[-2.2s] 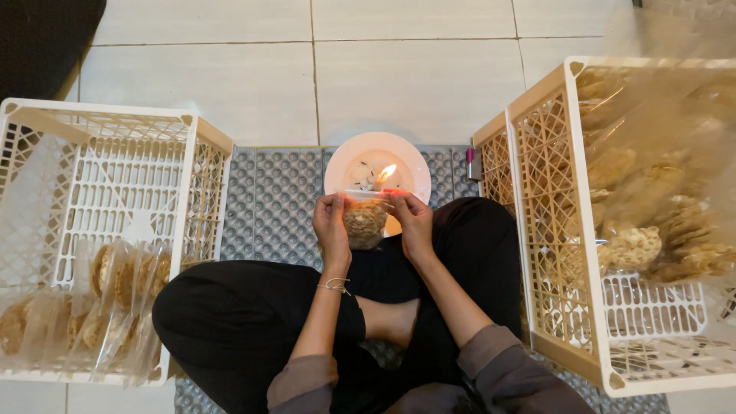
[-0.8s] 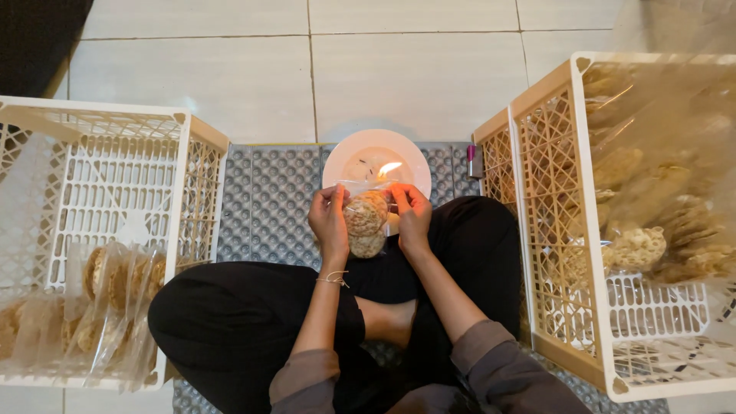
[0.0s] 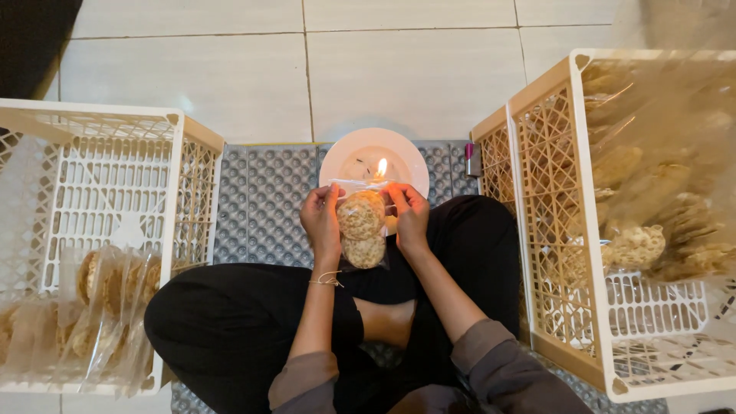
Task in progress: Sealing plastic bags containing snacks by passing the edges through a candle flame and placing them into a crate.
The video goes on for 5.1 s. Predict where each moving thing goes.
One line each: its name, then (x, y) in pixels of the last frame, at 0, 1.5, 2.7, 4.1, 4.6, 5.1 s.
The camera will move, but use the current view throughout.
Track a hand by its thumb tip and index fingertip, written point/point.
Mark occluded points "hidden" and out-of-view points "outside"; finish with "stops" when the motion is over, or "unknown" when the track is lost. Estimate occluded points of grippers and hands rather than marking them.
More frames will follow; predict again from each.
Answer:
left hand: (334, 185)/(334, 189) (346, 181)/(349, 185) (340, 182)/(343, 185) (355, 186)/(359, 191) (344, 181)/(347, 187) (352, 176)/(349, 183)
right hand: (390, 186)/(384, 190) (401, 185)/(396, 188) (390, 198)/(387, 195) (381, 198)/(387, 183) (394, 190)/(386, 198) (399, 185)/(389, 193)

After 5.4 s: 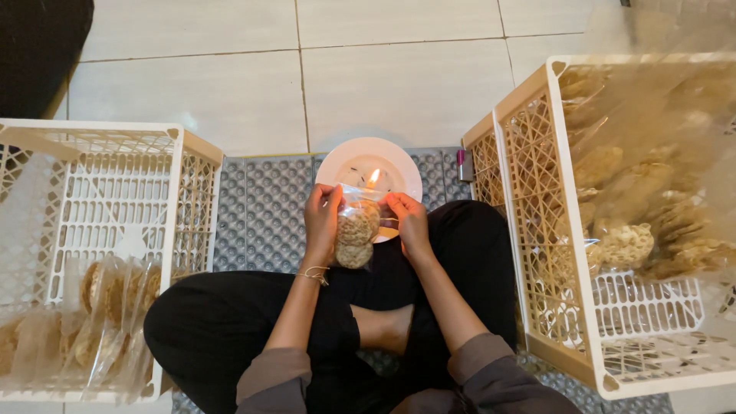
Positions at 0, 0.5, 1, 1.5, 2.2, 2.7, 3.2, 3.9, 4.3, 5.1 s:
left hand: (337, 187)/(339, 195) (342, 183)/(343, 192) (344, 181)/(345, 190) (349, 182)/(350, 189) (357, 182)/(357, 189) (357, 182)/(356, 189) (357, 187)/(356, 195) (366, 194)/(363, 200) (370, 196)/(367, 197) (354, 186)/(355, 190)
right hand: (387, 195)/(378, 202) (392, 191)/(382, 199) (395, 191)/(385, 198) (400, 191)/(390, 198) (405, 193)/(395, 200) (403, 198)/(395, 203) (383, 202)/(384, 200) (374, 205)/(379, 197) (378, 202)/(379, 201) (388, 197)/(385, 201)

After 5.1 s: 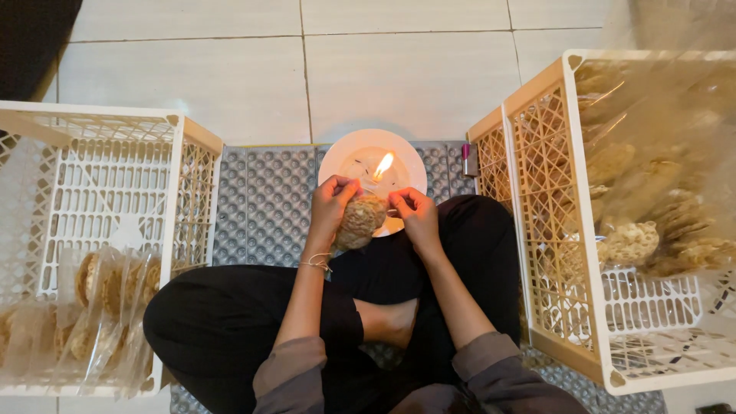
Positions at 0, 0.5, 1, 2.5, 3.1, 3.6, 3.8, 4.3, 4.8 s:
left hand: (357, 183)/(359, 186) (363, 180)/(364, 182) (361, 177)/(366, 181) (372, 178)/(377, 183) (365, 177)/(371, 183) (360, 180)/(365, 186) (367, 183)/(372, 190) (374, 188)/(378, 198) (380, 192)/(382, 198)
right hand: (391, 194)/(389, 198) (397, 191)/(394, 197) (400, 190)/(395, 196) (406, 191)/(401, 197) (403, 191)/(399, 195) (391, 192)/(391, 192) (384, 194)/(390, 192) stops

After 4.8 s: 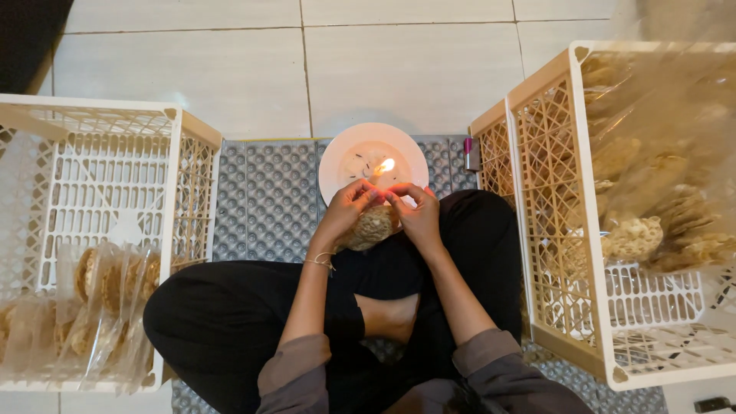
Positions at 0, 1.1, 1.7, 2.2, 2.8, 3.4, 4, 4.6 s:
left hand: (380, 190)/(382, 196) (374, 187)/(379, 194) (367, 178)/(373, 187) (367, 177)/(371, 184) (365, 175)/(370, 183) (371, 177)/(375, 184) (376, 179)/(380, 185) (378, 181)/(382, 188)
right hand: (383, 193)/(388, 191) (383, 193)/(388, 182) (393, 191)/(393, 192) (394, 187)/(394, 190) (395, 185)/(394, 188) (401, 186)/(399, 190) (404, 190)/(402, 193) (405, 192)/(405, 196)

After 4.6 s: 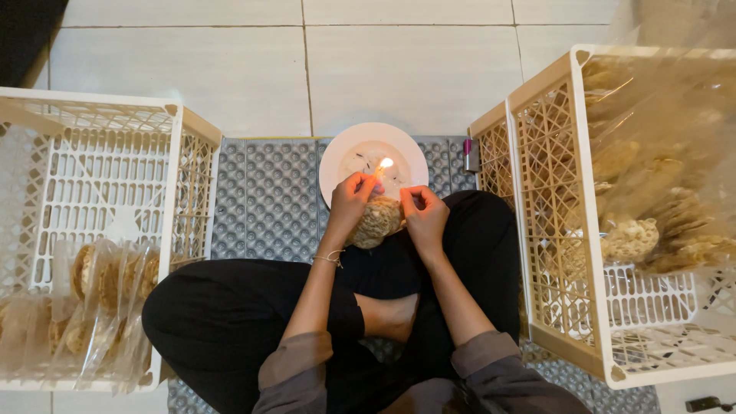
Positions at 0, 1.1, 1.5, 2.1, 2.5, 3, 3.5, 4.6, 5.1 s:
clear plastic bag of round crackers: (377, 217) (370, 218) (371, 220) (373, 220) (373, 221) (374, 222) (373, 221) (347, 258) (350, 225)
left hand: (377, 179)/(381, 185) (370, 181)/(379, 187) (381, 188)/(382, 191) (387, 192)/(384, 190) (389, 195)/(387, 193) (390, 200)/(388, 198) (380, 201)/(379, 199) (345, 243)/(338, 220) (315, 229)/(285, 205)
right hand: (404, 190)/(403, 194) (389, 189)/(392, 189) (389, 188)/(392, 188) (388, 189)/(390, 180) (385, 189)/(388, 179) (387, 192)/(388, 180) (396, 200)/(402, 186) (358, 278)/(349, 258) (358, 243)/(358, 221)

